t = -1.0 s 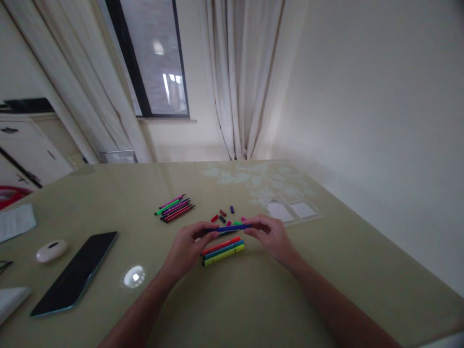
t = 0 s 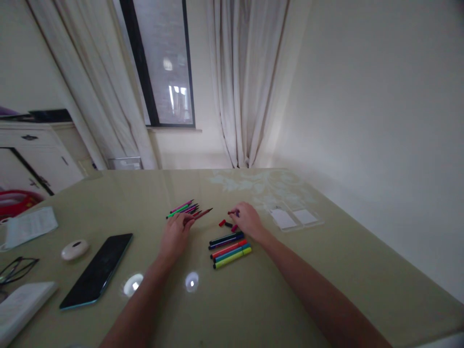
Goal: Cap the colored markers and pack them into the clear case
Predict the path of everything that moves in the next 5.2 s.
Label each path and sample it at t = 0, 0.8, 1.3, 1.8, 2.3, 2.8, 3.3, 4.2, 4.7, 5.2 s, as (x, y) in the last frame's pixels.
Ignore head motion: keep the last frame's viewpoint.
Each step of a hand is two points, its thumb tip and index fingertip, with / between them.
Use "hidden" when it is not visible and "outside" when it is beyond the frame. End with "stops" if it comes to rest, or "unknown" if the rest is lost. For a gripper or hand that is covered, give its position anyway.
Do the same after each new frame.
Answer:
brown marker: (199, 216) (231, 220) (236, 224) (238, 228) (229, 244) (227, 247) stops
red marker: (191, 217) (191, 217) (191, 217) (191, 217) (191, 217) (194, 214) (213, 213) (229, 222) (235, 227) (228, 232)
brown cap: (231, 213) (257, 218) (255, 223) (255, 227) (245, 238) hidden hidden hidden hidden hidden
red cap: (222, 223) (222, 223) (222, 223) (222, 223) (222, 223) (222, 222) (246, 220) (249, 220) (251, 224) (246, 228)
left hand: (192, 219)/(193, 220) (220, 226)/(217, 222) (225, 230)/(223, 225) (227, 234)/(227, 229) (185, 219)/(185, 217) (185, 220)/(186, 219) (206, 218)/(204, 214) (218, 226)/(216, 221) (223, 232)/(222, 227) (210, 222)/(213, 219)
right hand: (229, 215)/(229, 218) (257, 222)/(256, 218) (253, 227)/(252, 222) (252, 231)/(250, 227) (245, 238)/(242, 237) (224, 223)/(221, 220) (245, 221)/(242, 220) (251, 223)/(248, 218) (251, 226)/(248, 222) (247, 228)/(243, 227)

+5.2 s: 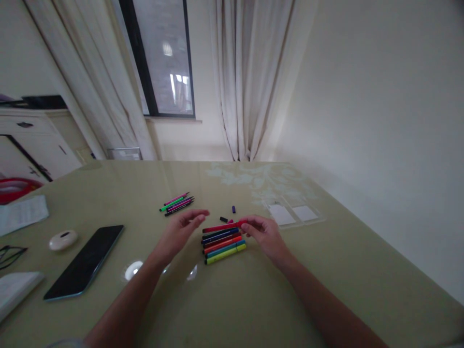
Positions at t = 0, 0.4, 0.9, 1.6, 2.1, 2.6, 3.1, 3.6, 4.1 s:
red marker: (221, 227) (221, 239) stops
black marker: (180, 209) (179, 209) (190, 210) (217, 213) (225, 219) (227, 221) (229, 225) (223, 233) (222, 242)
black cap: (223, 219) (223, 219) (224, 219) (247, 215) (248, 218) (244, 221) (246, 224) hidden hidden
left hand: (204, 216)/(207, 213) (171, 214)/(172, 212) (181, 215)/(183, 215) (209, 219)/(208, 212) (213, 224)/(214, 217) (215, 225)/(216, 218) (218, 229)/(219, 222) (186, 212)/(190, 204) (176, 214)/(176, 210)
right hand: (242, 224)/(238, 222) (240, 231)/(236, 229) (226, 216)/(227, 217) (248, 220)/(247, 215) (248, 222)/(246, 216) (247, 225)/(244, 219) (247, 226)/(242, 221) (241, 231)/(237, 227) (238, 219)/(234, 219)

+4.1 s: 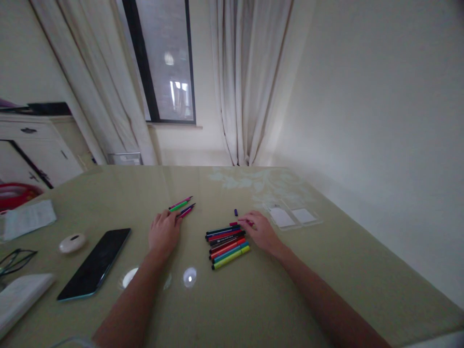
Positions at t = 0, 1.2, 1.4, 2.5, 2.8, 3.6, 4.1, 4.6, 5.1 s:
magenta marker: (186, 213) (228, 219) (230, 219) (230, 231) (228, 239) stops
purple marker: (185, 210) (185, 210) (185, 210) (185, 210) (184, 211) (206, 209) (225, 216) (228, 220) (232, 223)
magenta cap: (233, 223) (250, 218) (248, 220) (245, 228) hidden hidden hidden hidden hidden
purple cap: (236, 213) (236, 213) (236, 213) (236, 213) (236, 213) (241, 207) (250, 217) (248, 219) (247, 223)
left hand: (179, 217)/(179, 213) (216, 223)/(215, 219) (217, 224)/(217, 219) (213, 220)/(216, 217) (178, 218)/(178, 213) (200, 213)/(197, 210) (214, 219)/(212, 216) (216, 222)/(216, 218) (222, 227)/(221, 223)
right hand: (240, 222)/(236, 222) (252, 220)/(248, 217) (251, 221)/(247, 217) (247, 228)/(243, 226) (244, 234)/(240, 233) (241, 206)/(238, 202) (252, 220)/(252, 216) (250, 222)/(250, 218) (250, 226)/(248, 220)

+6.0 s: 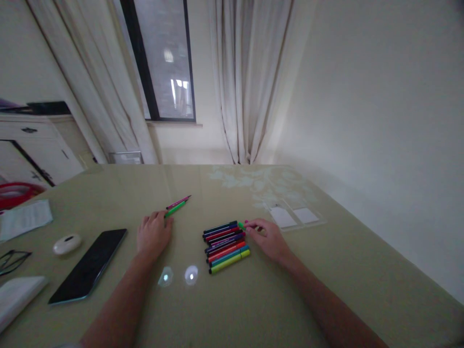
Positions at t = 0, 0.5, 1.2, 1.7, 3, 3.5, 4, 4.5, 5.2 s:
blue marker: (220, 227) (220, 227) (220, 227) (220, 227) (220, 227) (220, 227) hidden hidden (231, 223)
bright green marker: (175, 209) (202, 209) (222, 221) (231, 226) (225, 242) (225, 242) (225, 242) (225, 242) (228, 240)
pink marker: (178, 202) (178, 202) (178, 202) (178, 202) (192, 208) (225, 217) (231, 223) (235, 227) (231, 231)
bright green cap: (241, 225) (243, 223) (249, 220) (248, 226) hidden hidden hidden hidden hidden
left hand: (170, 218)/(167, 213) (195, 214)/(193, 210) (213, 224)/(213, 218) (219, 231)/(220, 225) (186, 213)/(186, 210) (213, 222)/(212, 217) (219, 227)/(219, 222) (222, 230)/(222, 226) (237, 267)/(226, 224)
right hand: (248, 228)/(244, 227) (245, 224)/(245, 224) (249, 223)/(249, 219) (247, 227)/(246, 223) (248, 221)/(247, 221) (251, 220)/(251, 216) (247, 225)/(246, 221) (246, 228)/(246, 225) (238, 229)/(236, 228)

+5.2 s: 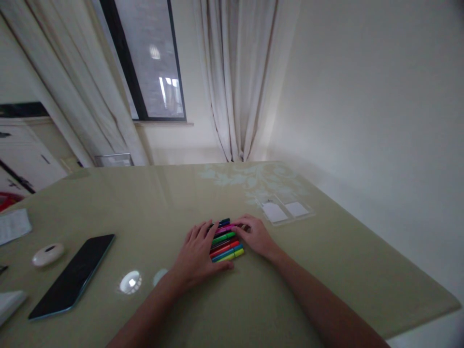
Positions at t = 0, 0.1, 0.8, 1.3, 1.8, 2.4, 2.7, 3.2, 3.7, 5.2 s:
blue marker: (223, 221) (223, 221) (199, 215) (183, 211) (175, 215) (165, 220) stops
brown marker: hidden hidden hidden (200, 228) (188, 219) (191, 222) (193, 223) stops
bright green marker: (222, 238) (222, 238) (195, 220) (192, 224) (180, 215) (194, 221) (189, 222) (195, 216) (204, 216) (219, 230)
pink marker: (224, 229) (224, 229) hidden hidden hidden hidden hidden hidden (177, 224) (177, 224)
yellow marker: (229, 257) (229, 257) (212, 236) (201, 223) (183, 218) hidden hidden hidden hidden (184, 234)
teal marker: (227, 253) (227, 253) hidden hidden hidden hidden hidden hidden hidden (180, 227)
orange marker: (225, 248) (225, 249) hidden hidden hidden hidden hidden hidden hidden (184, 238)
dark green marker: hidden hidden hidden hidden (180, 208) (185, 210) (170, 221) stops
clear plastic case: (285, 210) (285, 210) (282, 210) (265, 216) (244, 227) stops
left hand: (231, 264)/(219, 223) (230, 262)/(220, 224) (193, 227)/(190, 223) (200, 229)/(187, 213) (179, 224)/(177, 212) (192, 223)/(188, 211) (192, 224)/(187, 217) (196, 218)/(194, 218) (204, 222)/(206, 210) (219, 250)/(224, 240)
right hand: (231, 227)/(229, 226) (232, 227)/(228, 226) (280, 205)/(281, 201) (269, 217)/(265, 214) (245, 231)/(242, 226) (245, 231)/(242, 226) (245, 231)/(242, 227) (245, 225)/(245, 225) (209, 202)/(209, 204) (218, 219)/(217, 214)

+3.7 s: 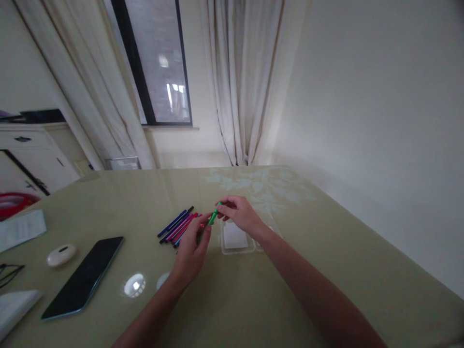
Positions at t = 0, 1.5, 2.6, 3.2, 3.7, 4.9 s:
brown marker: (202, 230) (202, 230) (214, 230) (230, 229) (231, 228) (229, 233)
bright green marker: (211, 220) (225, 235) stops
left hand: (211, 226)/(213, 214) (225, 256)/(230, 245) (217, 236)/(215, 229) (228, 253)/(232, 238) (227, 252)/(233, 240) (228, 255)/(235, 243)
right hand: (215, 207)/(216, 208) (223, 223)/(222, 218) (221, 210)/(220, 206) (226, 207)/(227, 210) (224, 207)/(227, 209) (226, 218)/(224, 217)

